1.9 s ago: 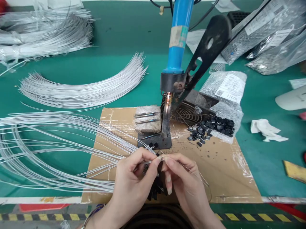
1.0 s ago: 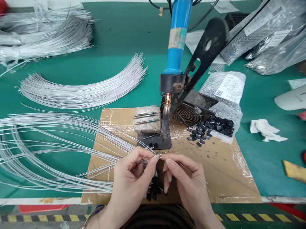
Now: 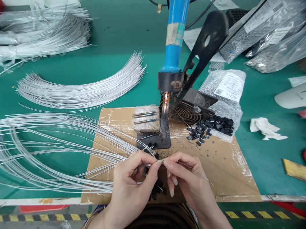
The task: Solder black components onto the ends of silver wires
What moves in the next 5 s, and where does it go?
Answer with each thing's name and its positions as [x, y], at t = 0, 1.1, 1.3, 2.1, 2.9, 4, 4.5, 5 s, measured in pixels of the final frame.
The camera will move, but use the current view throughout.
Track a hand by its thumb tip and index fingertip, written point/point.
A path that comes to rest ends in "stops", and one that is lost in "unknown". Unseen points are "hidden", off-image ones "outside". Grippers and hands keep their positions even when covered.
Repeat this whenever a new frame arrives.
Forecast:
pair of silver wires: [147, 165] [147, 164] [148, 163] [146, 160] [144, 159] [146, 164] [146, 162] [146, 160]
small black component: hidden hidden hidden [197, 139] [192, 144] [165, 163] [166, 159] [165, 156]
thin solder wire: [197, 173] [195, 174] [195, 175] [225, 177] [226, 170] [202, 173] [198, 178] [198, 180]
left hand: [156, 162]/[157, 171] [157, 161]/[158, 166] [156, 160]/[158, 165] [155, 157]/[158, 162] [153, 155]/[154, 162] [161, 160]/[160, 168] [161, 157]/[160, 163] [160, 157]/[159, 162]
right hand: [166, 161]/[166, 168] [169, 161]/[166, 165] [167, 159]/[163, 163] [199, 143]/[202, 141] [194, 149]/[195, 144] [169, 160]/[165, 160] [167, 164]/[164, 154] [174, 161]/[165, 150]

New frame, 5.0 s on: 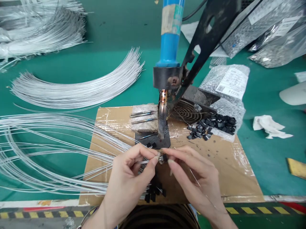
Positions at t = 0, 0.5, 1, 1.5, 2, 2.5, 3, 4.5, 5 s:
pair of silver wires: [144, 162] [143, 154] [142, 150] [143, 146] [143, 146] [142, 146] stops
small black component: [164, 158] [162, 151] [161, 145] stops
thin solder wire: [198, 183] [189, 166] [190, 175] [193, 172] [194, 174] [194, 174] [193, 175] [190, 177] [190, 177]
left hand: [159, 158]/[158, 164] [156, 150]/[155, 157] [156, 146]/[154, 152] [157, 143]/[155, 148] [156, 142]/[155, 147] [157, 143]/[155, 148] stops
right hand: [173, 163]/[164, 151] [189, 157]/[187, 166] [174, 153]/[177, 166] [174, 150]/[179, 163] [175, 151]/[181, 164] [174, 151]/[179, 164] [173, 152]/[179, 165] [172, 155]/[176, 166] [172, 155]/[176, 166]

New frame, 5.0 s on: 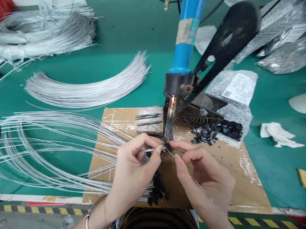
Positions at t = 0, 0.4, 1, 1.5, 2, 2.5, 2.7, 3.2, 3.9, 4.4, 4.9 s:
thin solder wire: [196, 182] [196, 182] [195, 184] [194, 185] [194, 185] [194, 184] [194, 184] [194, 184] [253, 162] [239, 156] [234, 154]
pair of silver wires: hidden hidden hidden hidden hidden hidden hidden hidden hidden [117, 98] [103, 84]
left hand: [161, 147]/[162, 153] [162, 146]/[163, 152] [161, 148]/[162, 153] [162, 148]/[163, 153] [162, 148]/[163, 153] [161, 148]/[163, 154] [161, 148]/[165, 155] [161, 149]/[164, 155] [138, 152]/[142, 152] [124, 95]/[122, 91] [105, 87]/[103, 87]
right hand: [177, 159]/[182, 169] [176, 159]/[181, 169] [175, 160]/[179, 167] [174, 163]/[178, 168] [174, 161]/[177, 167] [175, 161]/[178, 166] [174, 161]/[177, 166] [173, 161]/[176, 166] [262, 151]/[234, 148] [238, 147]/[229, 148] [230, 146]/[221, 147]

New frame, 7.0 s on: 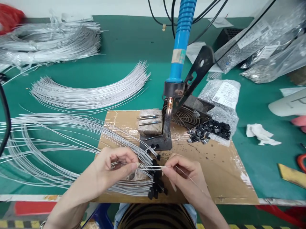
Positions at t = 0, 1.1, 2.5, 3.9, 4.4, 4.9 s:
thin solder wire: [190, 179] [195, 167] [194, 172] [192, 174] [193, 173] [196, 172]
pair of silver wires: [142, 167] [147, 161] [149, 162] [149, 157] [149, 160] [150, 161]
left hand: [140, 162]/[135, 172] [159, 158]/[155, 165] [160, 158]/[158, 168] [158, 156]/[157, 161] [159, 157]/[158, 164] [159, 160]/[159, 168]
right hand: [162, 167]/[167, 177] [199, 155]/[192, 172] [167, 160]/[166, 166] [166, 156]/[163, 161] [168, 159]/[165, 163] [168, 159]/[166, 166]

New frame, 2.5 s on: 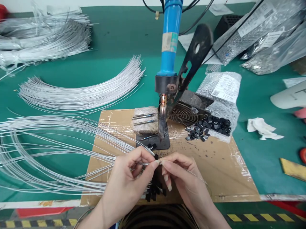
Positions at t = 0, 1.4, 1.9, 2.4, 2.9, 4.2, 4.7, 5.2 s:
thin solder wire: [192, 174] [190, 176] [191, 175] [195, 173] [194, 172] [232, 176] [217, 168] [198, 174]
pair of silver wires: [144, 164] [144, 159] [145, 162] [145, 164] [146, 163] [143, 158] [141, 158] [144, 161]
small black component: hidden hidden hidden hidden hidden [200, 145] [191, 148] [168, 157]
left hand: [156, 160]/[154, 170] [154, 157]/[153, 162] [155, 158]/[155, 165] [155, 161]/[156, 170] [155, 161]/[156, 165] [152, 157]/[153, 160] [150, 155]/[151, 160] [154, 158]/[155, 161]
right hand: [164, 161]/[163, 168] [163, 158]/[159, 162] [165, 161]/[162, 164] [164, 160]/[163, 168] [166, 160]/[163, 163] [203, 147]/[203, 146] [193, 150]/[191, 146] [170, 154]/[166, 154]

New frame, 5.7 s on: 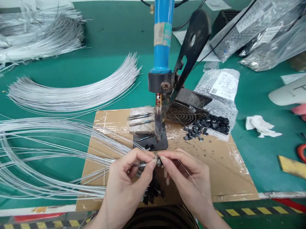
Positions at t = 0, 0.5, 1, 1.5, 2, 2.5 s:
thin solder wire: [192, 179] [193, 180] [187, 174] stops
pair of silver wires: [142, 165] [143, 161] [143, 153] [142, 149] stops
small black component: [160, 162] [162, 157] [160, 149] [161, 145] stops
left hand: [155, 161]/[157, 169] [155, 156]/[156, 164] [156, 149]/[155, 155] [155, 145]/[154, 150] stops
right hand: [162, 159]/[157, 154] [181, 157]/[166, 144] [180, 156]/[180, 170] [168, 156]/[172, 164] stops

